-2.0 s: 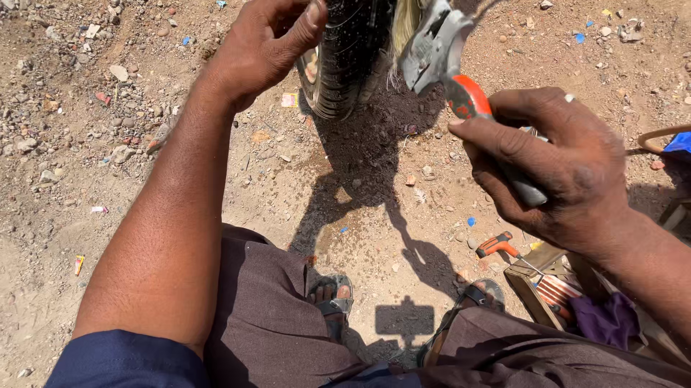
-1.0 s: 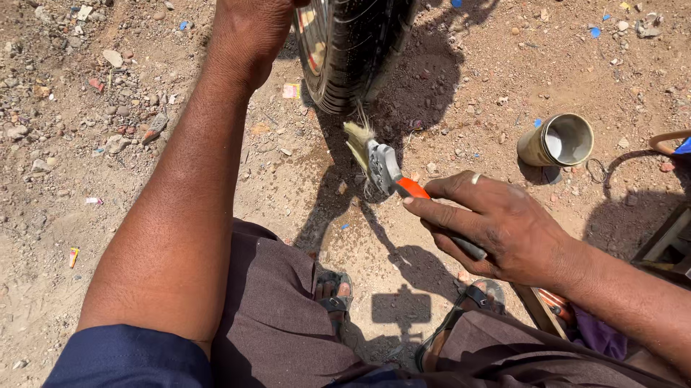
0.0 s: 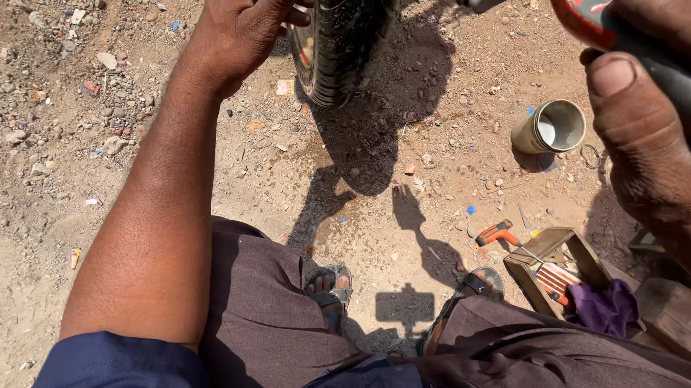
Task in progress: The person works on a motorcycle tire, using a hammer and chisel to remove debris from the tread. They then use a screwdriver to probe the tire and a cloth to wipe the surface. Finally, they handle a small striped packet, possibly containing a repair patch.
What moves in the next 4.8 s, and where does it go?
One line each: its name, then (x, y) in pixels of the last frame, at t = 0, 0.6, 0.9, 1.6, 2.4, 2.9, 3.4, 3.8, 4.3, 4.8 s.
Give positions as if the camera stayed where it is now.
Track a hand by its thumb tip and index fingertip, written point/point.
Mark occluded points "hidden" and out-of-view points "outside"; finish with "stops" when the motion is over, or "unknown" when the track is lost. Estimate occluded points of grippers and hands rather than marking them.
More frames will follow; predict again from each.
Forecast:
paintbrush with grey and orange handle: (581, 19) (535, 55) (440, 136) (444, 160) (466, 124) (488, 97) (435, 140) (622, 50) (483, 92) (442, 141)
black motorcycle tire and wheel: (340, 41) (346, 47) (349, 45) (358, 39) (338, 44) (349, 36) (347, 23) (348, 20) (349, 36) (364, 31)
left hand: outside (353, 80)/outside unknown
right hand: (531, 130)/(539, 84) (532, 111)/(538, 67) (453, 176)/(447, 140) (467, 198)/(441, 163) (478, 185)/(463, 145) (511, 149)/(508, 118) (436, 190)/(415, 153) (509, 140)/(509, 81) (497, 155)/(493, 109) (457, 185)/(444, 154)

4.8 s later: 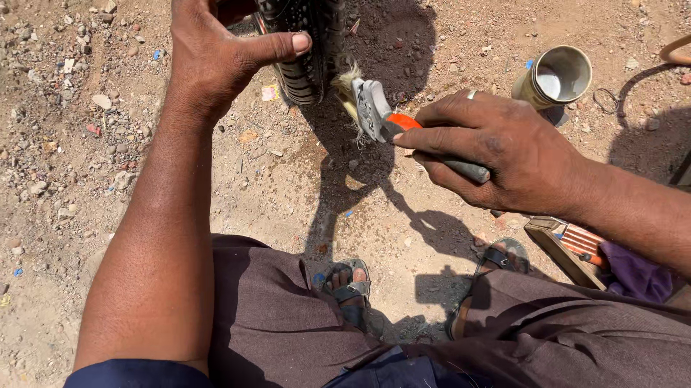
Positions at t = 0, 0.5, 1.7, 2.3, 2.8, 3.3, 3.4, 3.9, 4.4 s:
paintbrush with grey and orange handle: (397, 127) (389, 172) (386, 166) (348, 115) (410, 74) (446, 3) (439, 66) (576, 92) (573, 93)
black motorcycle tire and wheel: (302, 30) (308, 44) hidden (282, 7) (284, 16) (267, 40) (272, 41) (280, 10) outside
left hand: (305, 54)/outside outside unknown
right hand: (423, 169)/(401, 141) (417, 211)/(388, 185) (418, 204)/(384, 181) (391, 171)/(360, 143) (438, 134)/(426, 103) (452, 78)/(446, 40) (456, 99)/(446, 72) (599, 84)/(601, 81) outside

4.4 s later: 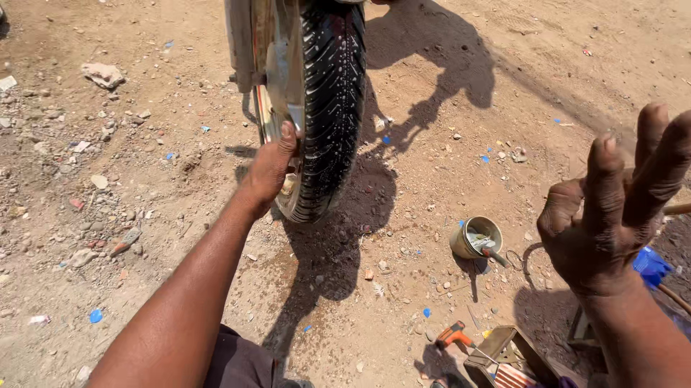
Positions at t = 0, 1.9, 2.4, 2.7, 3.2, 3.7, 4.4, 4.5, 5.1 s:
black motorcycle tire and wheel: (322, 108) (332, 165) (336, 161) (325, 104) (330, 119) (327, 142) (332, 145) (337, 145) (350, 152)
orange T-handle tire reamer: (460, 337) (460, 337) (444, 326) (443, 323) (411, 275) (405, 218) (495, 171) (492, 171) (426, 192)
left hand: (282, 127)/(301, 149) (321, 188)/(317, 144) (332, 196)/(326, 117) (332, 185)/(310, 100) (333, 188)/(308, 103) (335, 189)/(306, 109) (336, 188)/(313, 106) (345, 185)/(314, 107) (356, 187)/(337, 116)
right hand: (586, 180)/(585, 145) (463, 301)/(445, 278) (460, 343)/(459, 322) (458, 329)/(456, 320) (411, 280)/(401, 262) (399, 236)/(419, 218) (475, 166)/(484, 156) (468, 167)/(483, 153) (446, 189)/(425, 186)

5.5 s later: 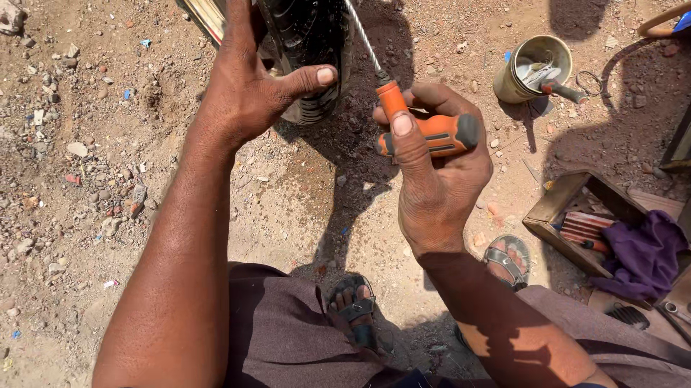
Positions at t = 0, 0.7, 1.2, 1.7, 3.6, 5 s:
black motorcycle tire and wheel: (304, 43) (282, 65) (273, 45) (295, 58) hidden (335, 37)
orange T-handle tire reamer: (402, 119) (244, 157) (244, 167) (321, 159) (445, 74) (449, 75)
left hand: (331, 78)/outside (257, 108)/(252, 129) (252, 116)/(252, 132) (276, 76)/(256, 38) unknown
right hand: (405, 121)/(425, 91) (299, 152)/(320, 82) (252, 155)/(267, 72) (278, 193)/(331, 107) (406, 96)/(459, 38) (415, 86)/(463, 30)

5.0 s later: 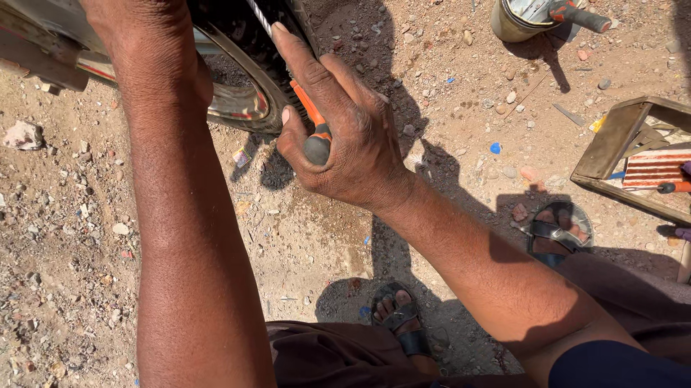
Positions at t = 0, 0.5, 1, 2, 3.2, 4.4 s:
paintbrush with grey and orange handle: (560, 11) (560, 11) (560, 11) (560, 11) hidden (558, 43)
orange T-handle tire reamer: (310, 108) (324, 138) (328, 139) (338, 139) (358, 147) (676, 86)
right hand: (304, 117)/(299, 40) (322, 135)/(302, 43) (328, 137)/(299, 65) (321, 144)/(330, 84) (346, 144)/(332, 90) (638, 45)/(648, 56)

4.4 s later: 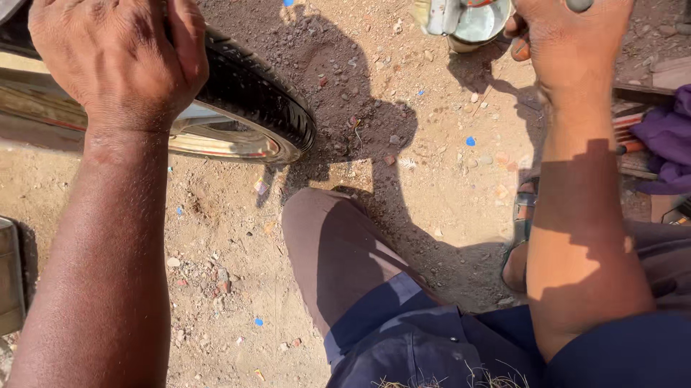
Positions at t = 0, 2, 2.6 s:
paintbrush with grey and orange handle: (466, 4) (511, 15) hidden
orange T-handle tire reamer: (556, 13) (498, 44) (314, 166)
right hand: outside (474, 47)/(512, 17) (306, 173)/(305, 131)

